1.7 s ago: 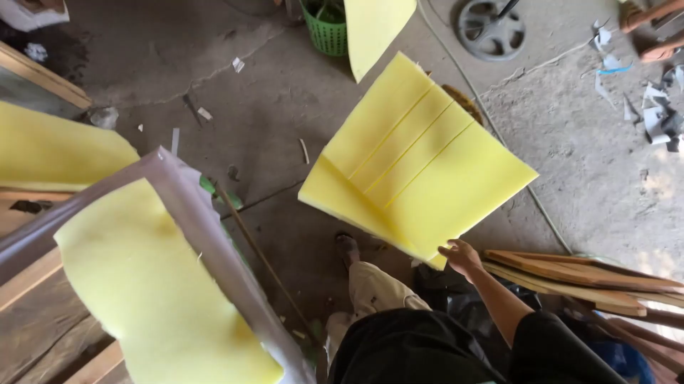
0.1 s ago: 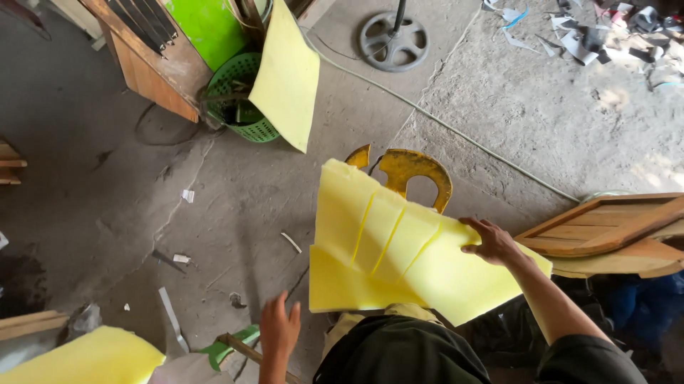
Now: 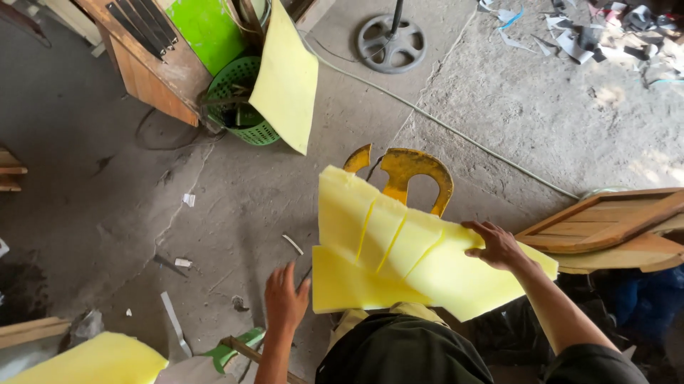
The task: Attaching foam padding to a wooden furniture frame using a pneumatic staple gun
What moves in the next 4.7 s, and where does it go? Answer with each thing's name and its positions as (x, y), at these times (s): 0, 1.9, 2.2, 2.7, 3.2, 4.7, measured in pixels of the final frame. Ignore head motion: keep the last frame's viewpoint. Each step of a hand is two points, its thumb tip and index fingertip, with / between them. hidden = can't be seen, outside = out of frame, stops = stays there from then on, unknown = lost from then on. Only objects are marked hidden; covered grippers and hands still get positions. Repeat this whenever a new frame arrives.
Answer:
large slitted yellow foam sheet: (425, 252) (333, 149) (297, 214) (351, 212) (433, 206) (423, 223)
flat yellow foam offcut: (355, 287) (421, 307) stops
wide yellow foam strip: hidden hidden hidden hidden (306, 287) outside
right hand: (463, 252)/(461, 222) (455, 131)/(410, 90) (435, 181)/(396, 162) (415, 233)/(420, 215) (533, 205)/(523, 197) (459, 192)/(453, 144)

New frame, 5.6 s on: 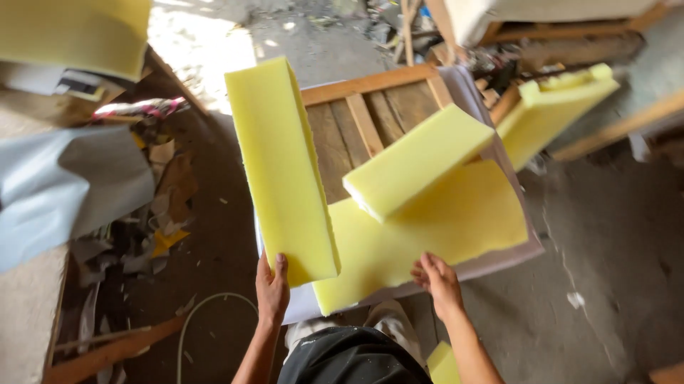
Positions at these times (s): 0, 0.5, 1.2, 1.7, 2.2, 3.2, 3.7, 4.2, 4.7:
wide yellow foam strip: (281, 171) (303, 124) (366, 122) (371, 149) (282, 126) (282, 126) (347, 122) (320, 144) (389, 127)
narrow yellow foam strip: (419, 162) (448, 155) (482, 110) (421, 142) (320, 196) (5, 308) stops
left hand: (281, 254)/(281, 239) (311, 182)/(301, 179) (377, 176)/(359, 179) (380, 210)/(358, 210) (314, 284)/(301, 238) (238, 283)/(228, 275) (358, 205)/(342, 193) (358, 232)/(338, 218) (379, 203)/(361, 197)
right hand: (424, 258)/(420, 256) (457, 176)/(452, 177) (481, 141)/(477, 136) unknown

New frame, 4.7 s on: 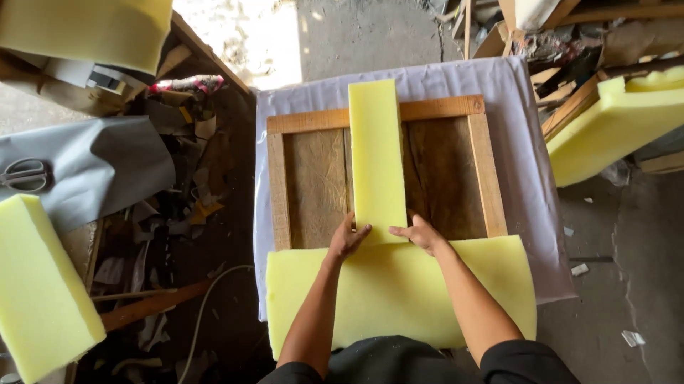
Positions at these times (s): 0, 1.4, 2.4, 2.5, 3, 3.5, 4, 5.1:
wide yellow foam strip: (377, 160) (379, 177) (379, 177) (379, 179) (382, 168) (380, 161) (377, 172) (344, 183)
left hand: (376, 230)/(361, 219) (385, 250)/(366, 234) (379, 250)/(372, 233) (380, 253)/(376, 243) (378, 246)/(377, 241) (380, 239)/(377, 238) (379, 245)/(377, 244) outside
right hand: (377, 228)/(405, 216) (390, 243)/(412, 227) (388, 245)/(391, 205) (387, 249)/(392, 205) (383, 242)/(388, 208) (388, 237)/(389, 212) (387, 243)/(390, 212) (400, 200)/(401, 191)

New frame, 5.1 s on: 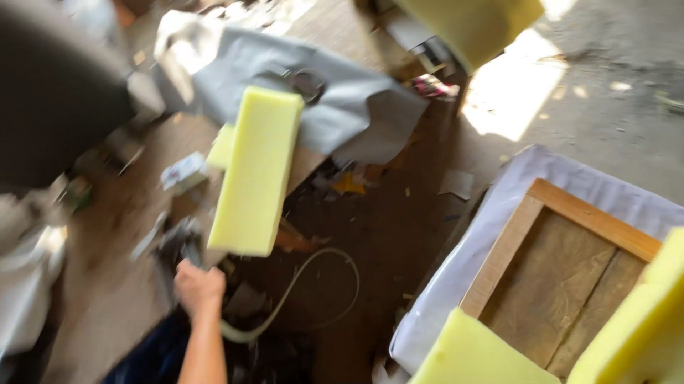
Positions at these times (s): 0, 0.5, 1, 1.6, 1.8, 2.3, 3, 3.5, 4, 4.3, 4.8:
wide yellow foam strip: (639, 320) (658, 328) (661, 319) (673, 318) (670, 315) (683, 318) (683, 319) outside (671, 326) (662, 321) (646, 305)
pneumatic staple gun: (184, 247) (288, 297) (437, 368) outside outside outside outside outside outside outside outside
right hand: (645, 369)/(640, 353) outside outside/(639, 380) outside/(633, 380) outside/(630, 381) outside outside outside outside/(641, 381) outside outside

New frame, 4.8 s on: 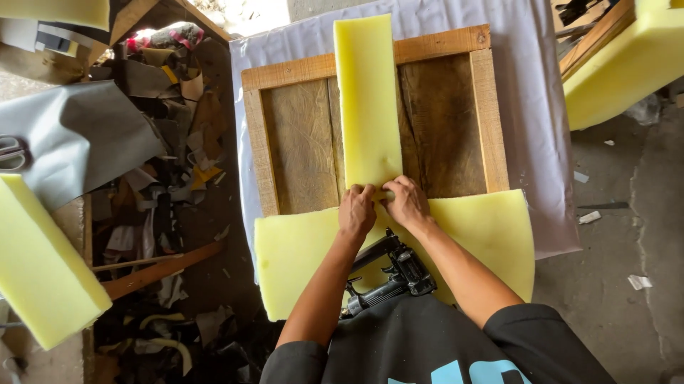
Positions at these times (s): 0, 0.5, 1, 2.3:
left hand: (369, 204)/(371, 195) (369, 198)/(370, 195) (369, 200)/(368, 197) (366, 208)/(365, 210)
right hand: (391, 199)/(383, 191) (388, 195)/(387, 193) (383, 197)/(384, 194) (392, 208)/(392, 205)

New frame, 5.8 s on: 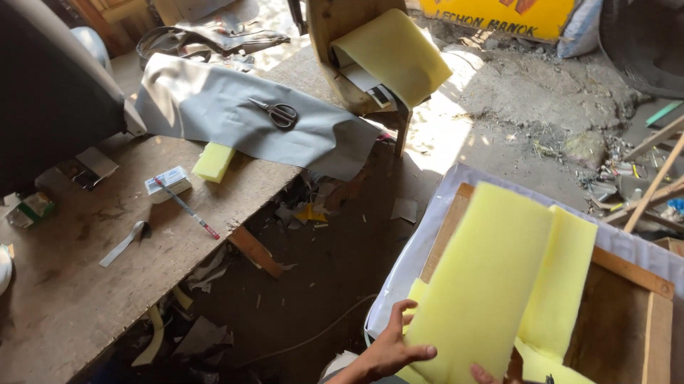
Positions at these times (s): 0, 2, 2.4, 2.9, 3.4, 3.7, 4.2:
narrow yellow foam strip: (481, 288) outside (625, 330) (615, 341) stops
narrow yellow foam strip: hidden (324, 244) (374, 263) (441, 243) (483, 267) (540, 287) (516, 342)
left hand: (435, 352)/(418, 310) (327, 269)/(310, 252) (364, 331)/(352, 302) (430, 328)/(418, 290) (441, 354)/(444, 324) (451, 355)/(451, 319) (412, 335)/(426, 316)
right hand: (467, 370)/(491, 324) (644, 369)/outside (583, 365)/(638, 367) (459, 343)/(461, 318) (453, 364)/(478, 340) (467, 351)/(482, 331) (566, 383)/(640, 345)

